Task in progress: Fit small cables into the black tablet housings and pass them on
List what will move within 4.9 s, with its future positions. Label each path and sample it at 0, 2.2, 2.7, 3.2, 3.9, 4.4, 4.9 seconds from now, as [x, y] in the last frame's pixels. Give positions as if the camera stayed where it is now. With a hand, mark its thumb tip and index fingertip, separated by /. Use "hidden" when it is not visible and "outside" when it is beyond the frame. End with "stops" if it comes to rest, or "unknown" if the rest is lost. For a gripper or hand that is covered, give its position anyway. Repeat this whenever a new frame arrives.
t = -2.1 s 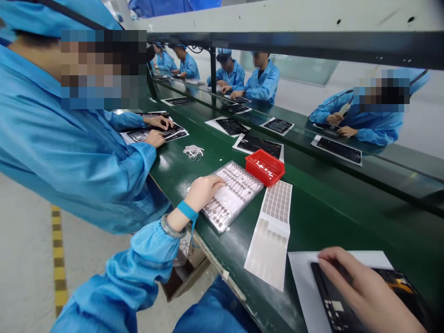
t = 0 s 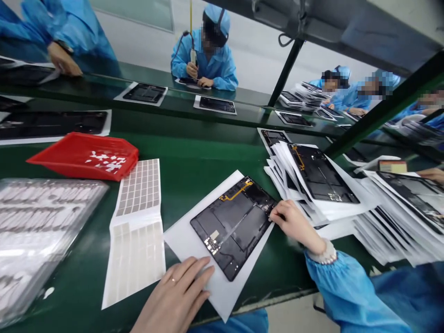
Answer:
black tablet housing on white sheet: [234, 225] [91, 137] stops
black tablet housing on white sheet: [275, 139] hidden [262, 201] [241, 242] stops

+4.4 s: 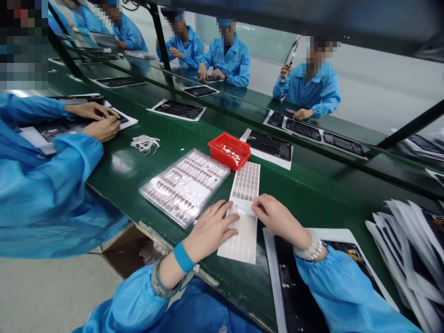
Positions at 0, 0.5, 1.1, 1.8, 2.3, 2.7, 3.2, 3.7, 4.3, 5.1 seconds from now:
small grey sticker: hidden hidden [239, 210] [287, 270] stops
left hand: [235, 230]/[237, 217] [237, 209]/[236, 208] [240, 213]/[238, 213] [278, 282]/[282, 282] [278, 283]/[283, 284] [280, 282]/[288, 272] [280, 284]/[288, 271] [284, 285]/[289, 275] [287, 290]/[289, 271] [286, 290]/[291, 266]
right hand: [252, 207]/[252, 212] [252, 211]/[249, 213] [249, 211]/[246, 214] [296, 266]/[294, 278] [294, 267]/[293, 279] [294, 267]/[293, 279] [308, 265]/[304, 270] [316, 264]/[310, 266] stops

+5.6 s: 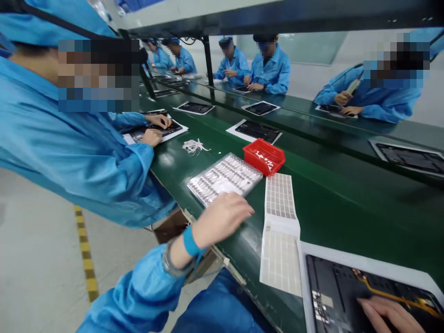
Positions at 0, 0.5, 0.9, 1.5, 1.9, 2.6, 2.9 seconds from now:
black tablet housing on white sheet: [368, 301] [368, 301] [368, 301] [368, 301] [368, 301] [368, 301] outside
small cable with round end: hidden [221, 180] [241, 218] [241, 207] [242, 204] [316, 269] outside
left hand: [250, 215]/[253, 216] [223, 179]/[222, 183] [243, 224]/[238, 223] [235, 211]/[241, 204] [238, 210]/[243, 204] [316, 273]/[311, 281] outside/[350, 328]

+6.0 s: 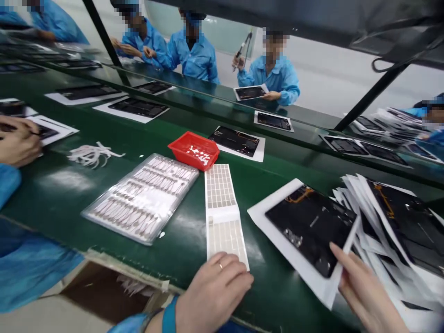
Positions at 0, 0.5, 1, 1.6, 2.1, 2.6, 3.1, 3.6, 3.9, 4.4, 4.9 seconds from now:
white sheet of grey stickers: [223, 216] [224, 216] [219, 226] [225, 224] [227, 220] stops
small grey sticker: hidden hidden [212, 223] [212, 223] [283, 244] [283, 246] [283, 246] [286, 245] hidden hidden hidden
left hand: [245, 277]/[250, 278] [208, 227]/[210, 213] [207, 226]/[211, 227] [212, 228]/[214, 224] [266, 256]/[275, 251] [273, 255]/[279, 251] [273, 269]/[284, 248] [279, 263]/[283, 248] [282, 257]/[282, 249] stops

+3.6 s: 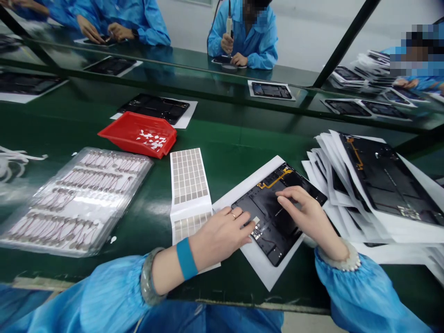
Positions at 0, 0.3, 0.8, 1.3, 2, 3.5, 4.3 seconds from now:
small cable with round end: hidden hidden hidden hidden hidden [22, 218] [92, 238]
left hand: [250, 239]/[253, 224] [253, 232]/[252, 225] [254, 231]/[253, 224] [254, 232]/[251, 223] [254, 233]/[253, 223] [17, 213]/[32, 220] [66, 254]/[69, 242]
right hand: [276, 200]/[273, 198] [266, 203]/[268, 207] [266, 202]/[270, 208] [266, 202]/[269, 208] [266, 202]/[270, 208] [175, 235]/[194, 240] [109, 235]/[112, 239]

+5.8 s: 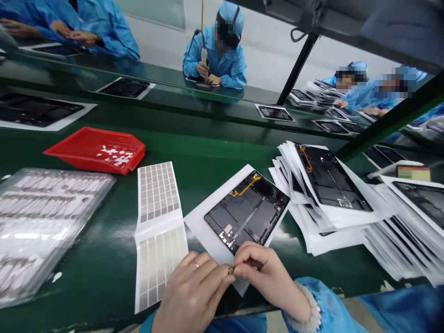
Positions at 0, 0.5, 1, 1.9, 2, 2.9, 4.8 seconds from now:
black tablet housing on white sheet: [247, 213] [246, 217] [245, 218] [246, 218] [246, 218] [244, 219] [212, 127]
small cable with round end: [231, 271] [280, 209] [279, 210] hidden hidden hidden hidden
left hand: [228, 273]/[230, 283] [239, 277]/[243, 265] [235, 277]/[242, 266] [233, 281]/[242, 267] [234, 282]/[243, 267] [233, 286]/[242, 268] unknown
right hand: [231, 267]/[232, 273] [282, 208]/[283, 214] [287, 213]/[284, 215] [273, 190]/[277, 188] [270, 189]/[274, 190] [280, 214]/[275, 190] [351, 174]/[357, 175]

